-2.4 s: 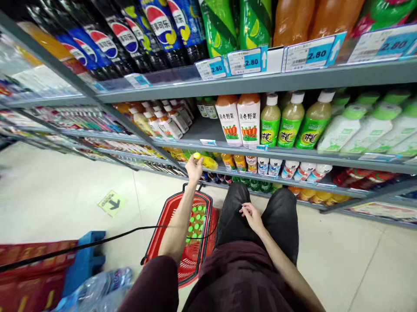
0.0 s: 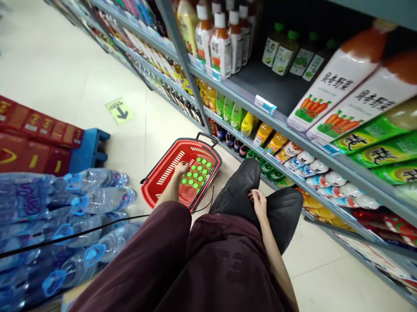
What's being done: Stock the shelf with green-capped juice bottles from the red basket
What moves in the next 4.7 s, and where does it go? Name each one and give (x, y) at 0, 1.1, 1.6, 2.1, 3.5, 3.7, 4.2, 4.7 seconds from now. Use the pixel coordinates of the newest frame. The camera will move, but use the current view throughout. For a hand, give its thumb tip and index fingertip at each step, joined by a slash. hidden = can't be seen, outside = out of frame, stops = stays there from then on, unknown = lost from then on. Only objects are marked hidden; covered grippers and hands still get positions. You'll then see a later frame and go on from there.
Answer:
green-capped juice bottle: hidden hidden hidden (193, 189) (283, 178) (302, 180) (348, 183) (344, 181)
right hand: (254, 191)/(250, 192) (248, 190)/(249, 195) (246, 188)/(248, 194) (245, 188)/(245, 192) unknown

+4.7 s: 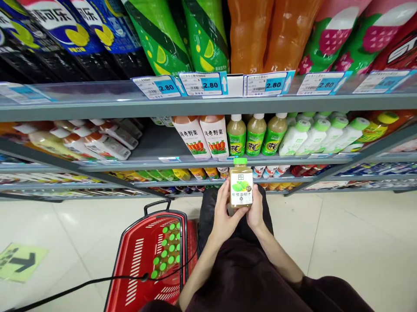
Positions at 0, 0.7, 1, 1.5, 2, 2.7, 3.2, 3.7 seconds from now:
green-capped juice bottle: (241, 185) (241, 186) (241, 183) (234, 190) (239, 195) (238, 195) (245, 197) (244, 200)
left hand: (245, 207)/(229, 181) (244, 208)/(240, 200) (246, 207)/(238, 196) (225, 206)/(229, 189) (225, 204)/(239, 198) (227, 206)/(236, 190) (255, 219)/(233, 196) (245, 211)/(234, 188)
right hand: (255, 184)/(240, 183) (254, 186)/(239, 187) (251, 188)/(246, 181) (247, 192)/(248, 183) (246, 191)/(246, 179) (246, 189)/(246, 176) unknown

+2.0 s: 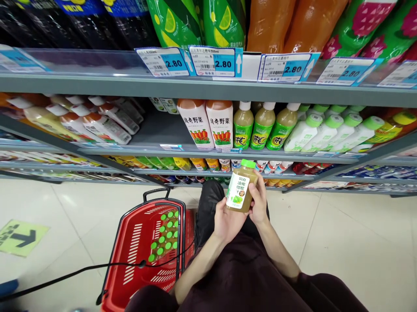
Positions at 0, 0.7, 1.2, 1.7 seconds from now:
left hand: (227, 195)/(241, 190) (229, 197)/(238, 182) (256, 212)/(235, 188) (247, 203)/(236, 180)

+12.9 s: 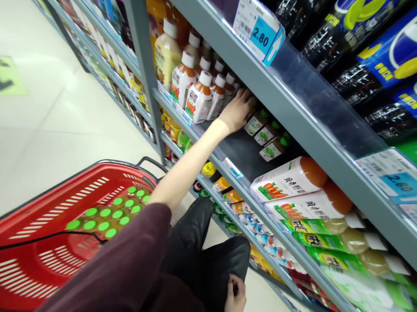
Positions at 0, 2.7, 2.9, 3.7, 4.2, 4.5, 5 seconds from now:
green-capped juice bottle: hidden hidden (113, 241) (102, 240) (186, 224) (229, 257) (252, 287)
right hand: (232, 279)/(230, 277) (225, 275)/(225, 275) (223, 275)/(224, 275) (229, 284)/(227, 278) (228, 278)/(227, 271) (220, 284)/(238, 257) (243, 291)/(243, 275)

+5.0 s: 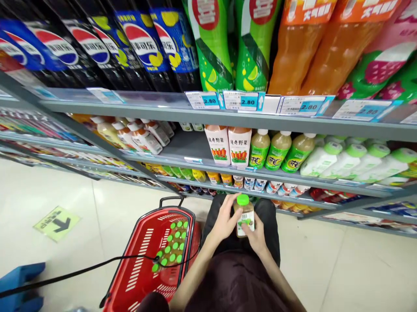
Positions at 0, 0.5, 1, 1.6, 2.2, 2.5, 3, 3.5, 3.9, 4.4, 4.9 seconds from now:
green-capped juice bottle: (244, 217) (250, 206) (245, 208) (244, 208) (242, 209) stops
left hand: (241, 209)/(242, 195) (246, 216)/(239, 194) (241, 215)/(236, 196) (240, 216)/(235, 196) (239, 218)/(234, 198) (238, 218)/(235, 198) (246, 222)/(234, 198) (251, 228)/(233, 198) (251, 227)/(232, 198) (249, 225)/(232, 199) (247, 224)/(232, 199)
right hand: (240, 223)/(243, 216) (259, 208)/(249, 212) (255, 209)/(245, 211) (253, 209)/(244, 211) (253, 212)/(245, 205) (252, 212)/(245, 205) (254, 210)/(248, 205) (253, 210)/(247, 202) (253, 210)/(246, 206) (252, 210)/(244, 210) (252, 210)/(244, 209)

